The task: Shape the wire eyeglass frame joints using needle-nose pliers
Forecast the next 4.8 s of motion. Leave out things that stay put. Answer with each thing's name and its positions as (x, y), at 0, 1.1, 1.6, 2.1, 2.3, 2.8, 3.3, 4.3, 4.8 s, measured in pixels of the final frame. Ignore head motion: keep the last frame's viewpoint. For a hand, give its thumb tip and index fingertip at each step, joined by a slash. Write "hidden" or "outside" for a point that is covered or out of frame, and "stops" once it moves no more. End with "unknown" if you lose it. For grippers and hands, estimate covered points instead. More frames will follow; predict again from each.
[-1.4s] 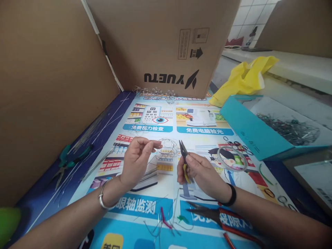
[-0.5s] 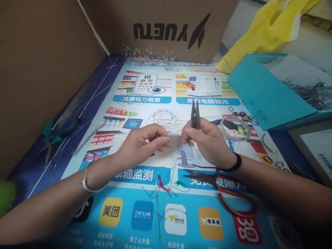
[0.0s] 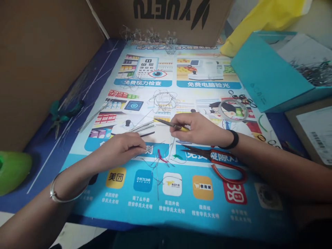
yellow-handled needle-nose pliers: (175, 126) (163, 142) (165, 144) (153, 172) (158, 163) (162, 155) (165, 147) (178, 126) (173, 124)
short thin wire piece: hidden hidden hidden hidden hidden hidden hidden (166, 138) (163, 129)
right hand: (175, 134)/(172, 133) (164, 145)/(162, 145) (171, 144)/(169, 147) (161, 167)/(156, 172) (165, 164)/(160, 166) (168, 162)/(164, 163) (169, 158)/(163, 159) (171, 136)/(175, 138) (169, 135)/(171, 137)

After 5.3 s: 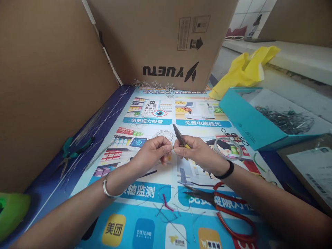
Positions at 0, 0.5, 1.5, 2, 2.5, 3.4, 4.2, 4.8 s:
yellow-handled needle-nose pliers: (182, 141) (181, 143) (183, 144) (183, 147) (179, 155) (171, 165) stops
short thin wire piece: (173, 148) (171, 150) (174, 153) (174, 152) (162, 142) (161, 145) (162, 147) (161, 150)
left hand: (173, 147)/(168, 151) (171, 147)/(168, 152) (173, 153)/(171, 157) (173, 153)/(170, 157) (157, 141)/(158, 144) (156, 142)/(156, 145) (159, 146)/(161, 145) (160, 147)/(157, 148)
right hand: (174, 149)/(177, 150) (173, 151)/(176, 152) (175, 152)/(178, 154) (174, 153)/(177, 155) (176, 155)/(171, 164) (169, 164)/(167, 175) (169, 163)/(168, 176) (168, 167)/(169, 178)

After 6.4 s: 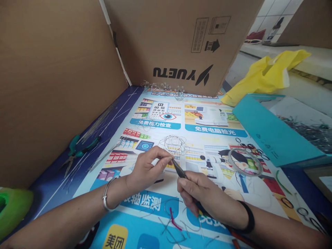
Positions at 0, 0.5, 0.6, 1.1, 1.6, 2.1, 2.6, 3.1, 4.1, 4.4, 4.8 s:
yellow-handled needle-nose pliers: (184, 178) (183, 181) (183, 181) (185, 176) (181, 184) (180, 183) (181, 183) (181, 185) (181, 187) (181, 197) (192, 167)
short thin wire piece: (173, 158) (170, 161) (171, 161) (170, 153) (169, 161) (169, 162) (170, 162) (169, 164) (170, 167) (173, 164) (174, 157)
left hand: (169, 159)/(171, 159) (169, 158)/(166, 160) (171, 158)/(167, 159) (164, 150)/(168, 154) (167, 156)/(171, 161) (168, 158)/(173, 162) (169, 161)/(175, 162) (168, 158)/(170, 160) (172, 164)/(171, 165) stops
right hand: (180, 179)/(181, 192) (180, 183)/(183, 195) (180, 182)/(183, 194) (181, 176)/(183, 190) (177, 186)/(179, 201) (178, 184)/(179, 199) (180, 182)/(180, 198) (178, 187)/(181, 203) (177, 188)/(184, 202) (173, 202)/(189, 213) (187, 172)/(193, 176)

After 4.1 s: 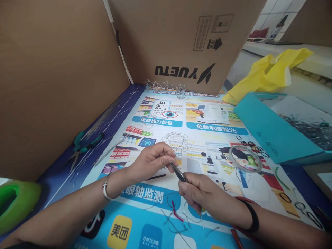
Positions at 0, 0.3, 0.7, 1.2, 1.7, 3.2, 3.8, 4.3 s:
yellow-handled needle-nose pliers: (184, 181) (183, 189) (194, 162) (193, 162) (194, 162) (194, 138) (195, 138) (199, 136)
short thin wire piece: (173, 162) (176, 158) (176, 152) (177, 155) (176, 152) hidden hidden hidden
round silver wire frame: (176, 142) (176, 142) (176, 142) (176, 142) (176, 142) (175, 139) (180, 141) (183, 145)
left hand: (175, 159)/(174, 159) (175, 157)/(172, 158) (175, 157)/(176, 156) (175, 156)/(176, 158) (175, 151)/(177, 159) (176, 134)/(177, 134) (181, 131)/(179, 138) (185, 134)/(183, 140)
right hand: (180, 181)/(186, 194) (176, 193)/(191, 204) (189, 166)/(195, 171) (189, 165)/(190, 167) (190, 162)/(191, 166) (192, 140)/(194, 141) (193, 140)/(194, 141) (194, 137)/(199, 143)

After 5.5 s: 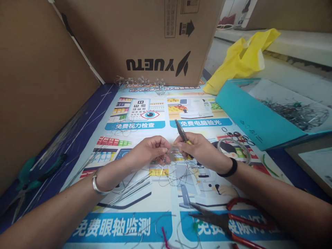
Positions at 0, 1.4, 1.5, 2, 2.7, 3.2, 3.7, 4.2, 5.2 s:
yellow-handled needle-nose pliers: (183, 136) (184, 137) (184, 137) (184, 137) (183, 139) (188, 146) (203, 146) (192, 158) (174, 153)
round silver wire frame: (174, 165) (179, 166) (179, 166) (179, 166) (174, 166) (169, 166) (167, 160) (155, 168) (145, 176)
left hand: (172, 150)/(169, 149) (180, 169)/(177, 167) (179, 168)/(177, 166) (181, 170)/(168, 165) (168, 154)/(167, 154) (162, 155)/(163, 156) (159, 143)/(157, 146) (161, 150)/(159, 152) (155, 155)/(150, 161)
right hand: (177, 144)/(178, 146) (176, 145)/(178, 146) (176, 144)/(178, 146) (176, 144)/(177, 146) (178, 146)/(178, 148) (187, 149)/(188, 151) (199, 150)/(203, 150) (195, 162)/(198, 160) (173, 157)/(182, 159)

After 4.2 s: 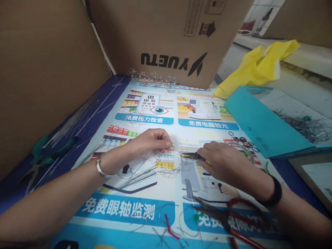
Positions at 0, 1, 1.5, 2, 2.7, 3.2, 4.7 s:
yellow-handled needle-nose pliers: (198, 156) (182, 148) (187, 150) (188, 151) (190, 146) (184, 150) (189, 147)
round silver wire frame: (163, 160) (152, 166) (158, 170) (156, 166) (162, 170) (162, 159) (166, 161)
left hand: (172, 143)/(170, 145) (165, 148)/(159, 153) (171, 150)/(170, 156) (169, 151)/(169, 157) (171, 150)/(170, 152) (168, 146)/(165, 142) (166, 145)/(165, 148)
right hand: (201, 160)/(203, 159) (180, 153)/(188, 156) (183, 152)/(189, 157) (183, 155)/(189, 160) (185, 149)/(191, 155) (181, 153)/(187, 154) (183, 150)/(191, 157)

